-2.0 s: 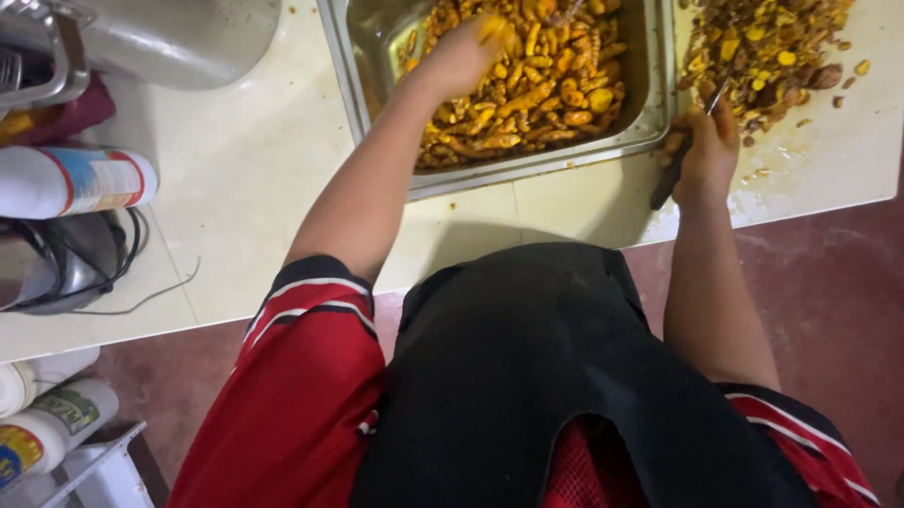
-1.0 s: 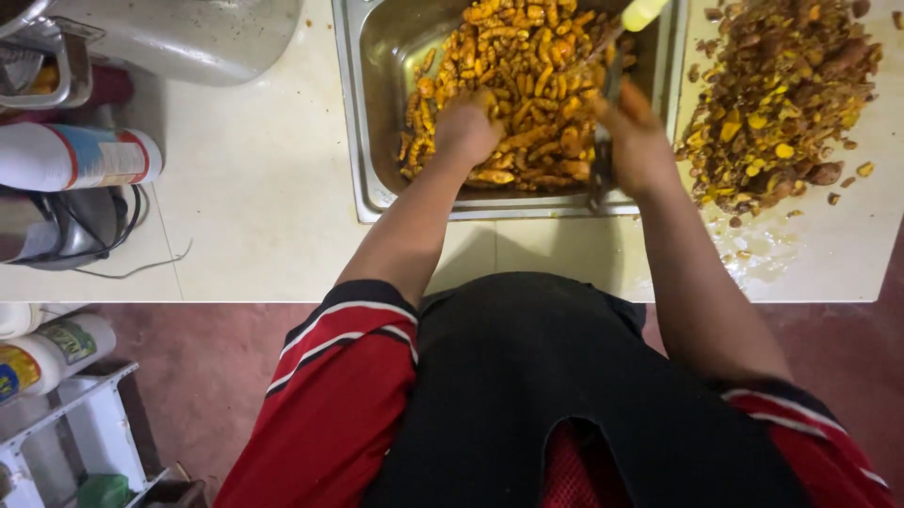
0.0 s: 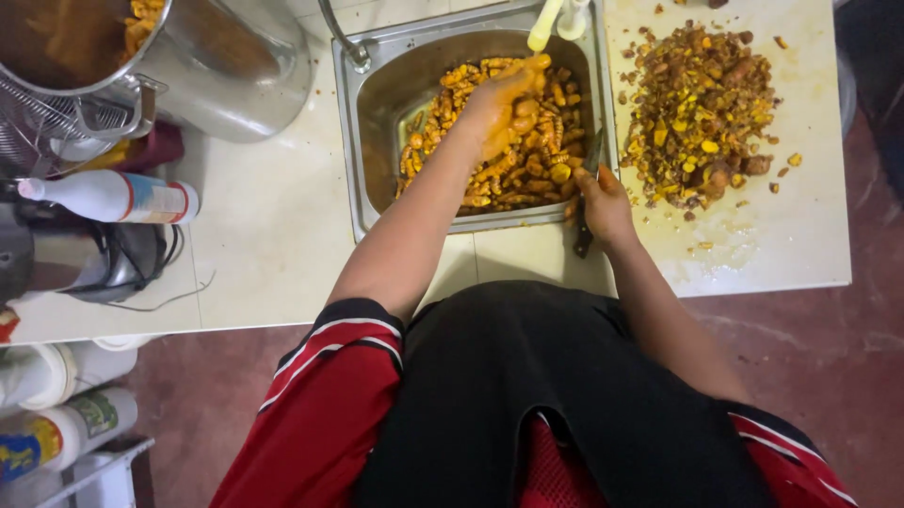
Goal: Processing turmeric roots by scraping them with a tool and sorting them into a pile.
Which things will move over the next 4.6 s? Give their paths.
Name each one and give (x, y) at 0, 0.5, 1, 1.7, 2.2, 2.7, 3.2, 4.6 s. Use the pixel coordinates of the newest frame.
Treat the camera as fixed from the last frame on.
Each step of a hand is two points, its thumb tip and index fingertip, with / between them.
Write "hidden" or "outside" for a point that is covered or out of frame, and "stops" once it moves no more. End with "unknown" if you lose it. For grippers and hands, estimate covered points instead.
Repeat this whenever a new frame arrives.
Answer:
black-handled knife: (590, 190) (586, 204) (546, 135) (536, 166) (532, 163) (532, 164) (531, 177) hidden
handful of turmeric roots: (524, 107) (516, 125) (514, 143) (510, 161) (507, 158) (511, 160) (508, 159) (520, 154)
left hand: (533, 73)/(548, 61) (509, 102)/(526, 105) (508, 138)/(520, 122) (503, 147)/(517, 130) (503, 141)/(515, 130) (511, 137)/(518, 138) (512, 136)/(514, 134) (531, 141)/(513, 147)
right hand: (579, 171)/(583, 171) (584, 187)/(576, 177) (509, 173)/(544, 130) (505, 177)/(528, 163) (508, 182)/(535, 162) (506, 183)/(537, 173) (506, 189)/(535, 169) (505, 195)/(529, 172)

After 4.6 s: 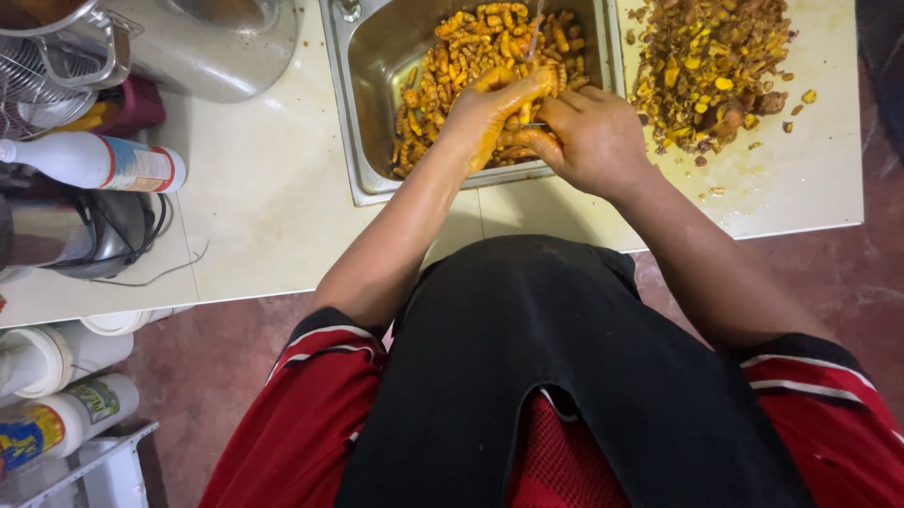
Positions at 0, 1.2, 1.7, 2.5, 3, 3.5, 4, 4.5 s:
black-handled knife: hidden (695, 92) (680, 138) (592, 86) (682, 134) (663, 103) (580, 63) (575, 72)
handful of turmeric roots: (534, 96) (543, 15) (556, 16) (564, 68) (542, 18) (542, 28) (550, 63) (548, 65)
left hand: (547, 79)/(526, 88) outside/(536, 0) (562, 15)/outside (574, 83)/(582, 39) (552, 24)/outside (552, 1)/outside (546, 44)/(556, 28) (549, 50)/(554, 40)
right hand: (520, 140)/(543, 117) (676, 120)/(703, 63) (676, 121)/(693, 91) (590, 98)/(591, 49) (686, 92)/(715, 37) (661, 113)/(650, 93) (550, 87)/(577, 66) (551, 94)/(577, 78)

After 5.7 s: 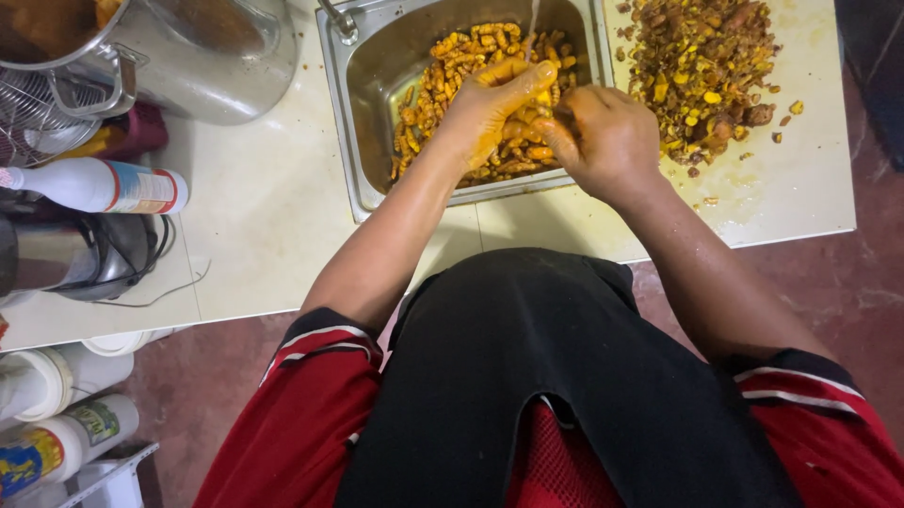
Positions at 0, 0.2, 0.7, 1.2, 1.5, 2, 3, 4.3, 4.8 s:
black-handled knife: (562, 114) (559, 108) (558, 107) (567, 98) (565, 108) (564, 125) (670, 171) (619, 158) (546, 57)
handful of turmeric roots: (540, 96) (538, 99) (541, 106) (545, 111) (543, 115) (545, 111) (540, 52) hidden hidden
left hand: (547, 72)/(546, 74) (545, 74)/(540, 81) (556, 69)/(547, 85) (562, 64)/(554, 67) (567, 64)/(560, 85) (567, 66)/(573, 90) (543, 15)/(551, 15) (391, 156)/(395, 151) (432, 218)/(397, 180)
right hand: (537, 124)/(569, 112) (538, 121)/(568, 109) (536, 130)/(568, 114) (533, 139)/(575, 119) (534, 145)/(568, 125) (534, 131)/(561, 121) (656, 166)/(654, 154) (638, 112)/(619, 126) outside/(542, 9)

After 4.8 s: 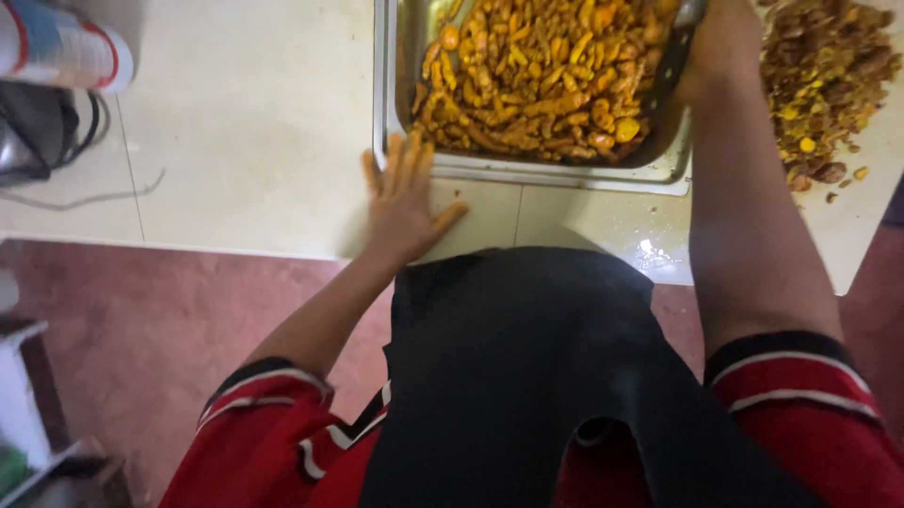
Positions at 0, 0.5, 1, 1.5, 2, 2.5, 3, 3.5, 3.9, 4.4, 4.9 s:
black-handled knife: (675, 49) (688, 53) (709, 159) (711, 167) (717, 174) (721, 165) stops
handful of turmeric roots: hidden hidden hidden hidden hidden (663, 79) (670, 21) outside (686, 2) (675, 11) (686, 5)
left hand: (473, 201)/(436, 137) (700, 227)/(731, 213) (476, 59)/(478, 30) (558, 12)/(564, 13) (671, 10)/(651, 31) (636, 102)/(666, 99) outside/(703, 12) (687, 12)/outside outside outside outside/(694, 17)
right hand: outside (702, 17)/(685, 5) (701, 139)/(689, 141) (705, 149)/(698, 140) (709, 157)/(700, 145) (712, 148)/(703, 135) (714, 147)/(706, 140) (710, 151)/(702, 143) stops

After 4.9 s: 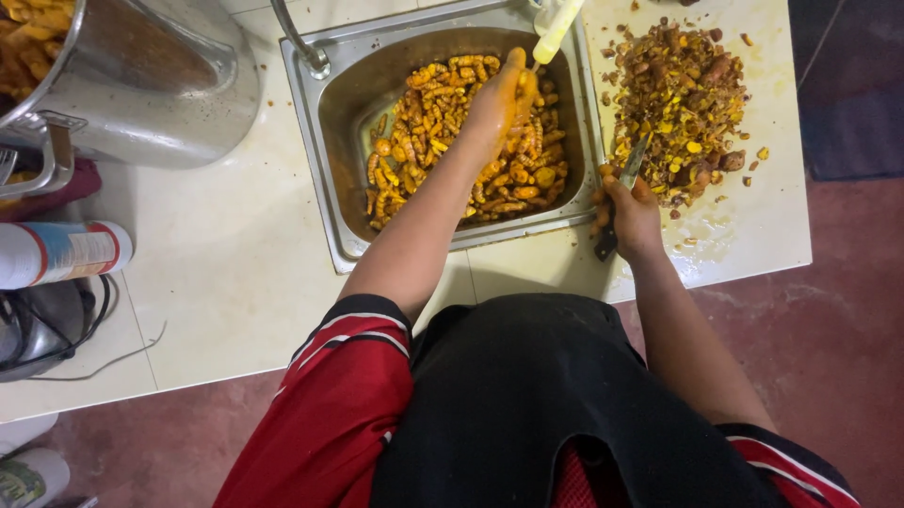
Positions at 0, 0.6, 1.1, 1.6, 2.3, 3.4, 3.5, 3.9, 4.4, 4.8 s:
black-handled knife: (624, 190) (623, 193) (623, 194) (579, 122) (565, 133) (551, 151) (554, 169) (559, 158) (676, 121) (620, 135)
handful of turmeric roots: (525, 87) (529, 93) (530, 96) (541, 115) (540, 131) (531, 141) (534, 149) (535, 149) (515, 106) (519, 113)
left hand: (516, 54)/(538, 93) (532, 59)/(547, 66) (536, 71)/(549, 73) (540, 89)/(554, 83) (542, 98)/(555, 115) (537, 84)/(528, 134) (541, 83)/(527, 135) (553, 92)/(551, 156) (518, 79)/(528, 67) (531, 92)/(540, 93)
right hand: (608, 179)/(604, 180) (607, 180)/(601, 179) (624, 181)/(610, 171) (548, 141)/(570, 136) (530, 156)/(563, 147) (528, 175)/(554, 167) (527, 174)/(548, 166) (537, 163)/(560, 162) (659, 127)/(670, 110) (617, 128)/(609, 98)

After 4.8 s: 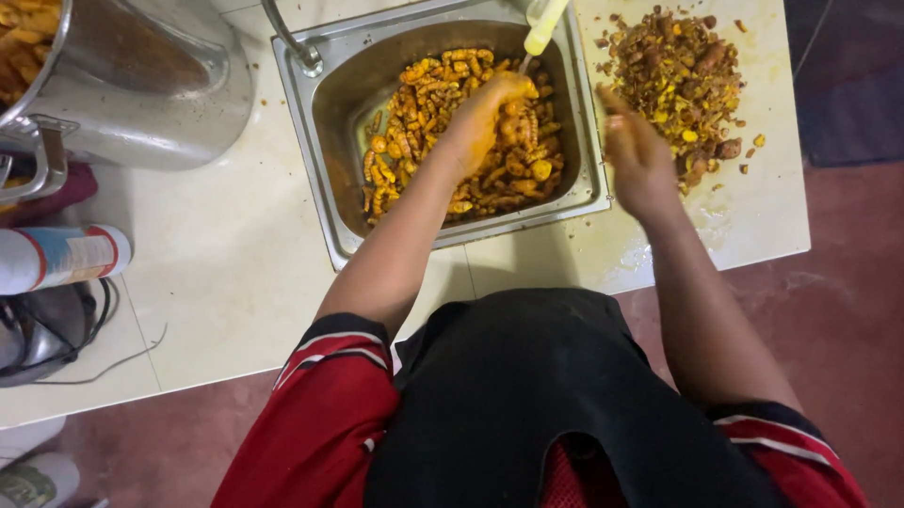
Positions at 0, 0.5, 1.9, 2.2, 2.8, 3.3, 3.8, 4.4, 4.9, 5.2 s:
black-handled knife: (616, 127) (541, 132) (611, 206) (611, 211) (628, 200) (627, 193) (628, 195) (631, 198) (616, 170) (592, 129)
handful of turmeric roots: (514, 107) (519, 126) hidden hidden hidden hidden hidden hidden hidden hidden
long orange turmeric root: hidden hidden hidden hidden hidden hidden (463, 95) (531, 73) (521, 96) (542, 121)
left hand: (526, 85)/(535, 86) (531, 120)/(536, 121) unknown
right hand: (612, 119)/(604, 89) (549, 149)/(537, 104) (616, 166)/(603, 164) (620, 170)/(603, 171) (639, 163)/(619, 167) (637, 160)/(619, 165) (642, 159)/(622, 165) (643, 165)/(620, 169) (614, 161)/(602, 144) (581, 114)/(574, 89)

